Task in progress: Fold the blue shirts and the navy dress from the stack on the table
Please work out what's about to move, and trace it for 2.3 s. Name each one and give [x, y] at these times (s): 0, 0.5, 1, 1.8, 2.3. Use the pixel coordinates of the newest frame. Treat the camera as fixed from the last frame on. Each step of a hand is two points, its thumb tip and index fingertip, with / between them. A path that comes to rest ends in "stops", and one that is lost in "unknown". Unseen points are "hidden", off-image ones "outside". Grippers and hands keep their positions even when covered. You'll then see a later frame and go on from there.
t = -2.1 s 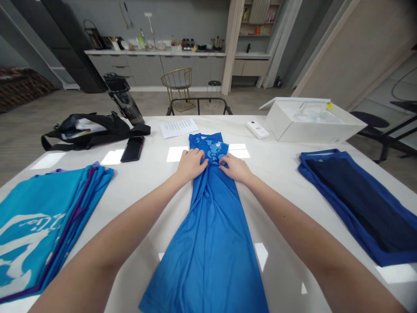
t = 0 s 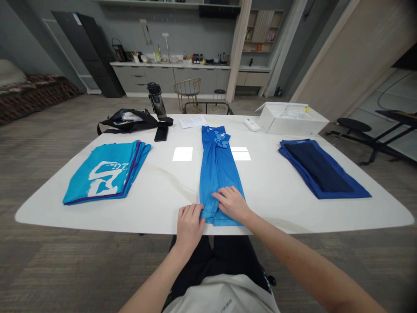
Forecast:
blue shirt with patterned sleeve: [219, 174] [220, 175] [222, 177] [224, 177] [224, 183]
left hand: [197, 215]/[204, 209] [204, 219]/[211, 213] [211, 224]/[215, 219] [213, 196]/[217, 194] [209, 139]/[210, 137]
right hand: [219, 198]/[213, 196] [228, 208]/[226, 210] [239, 216]/[235, 216] [236, 178]/[234, 179] [229, 141]/[231, 140]

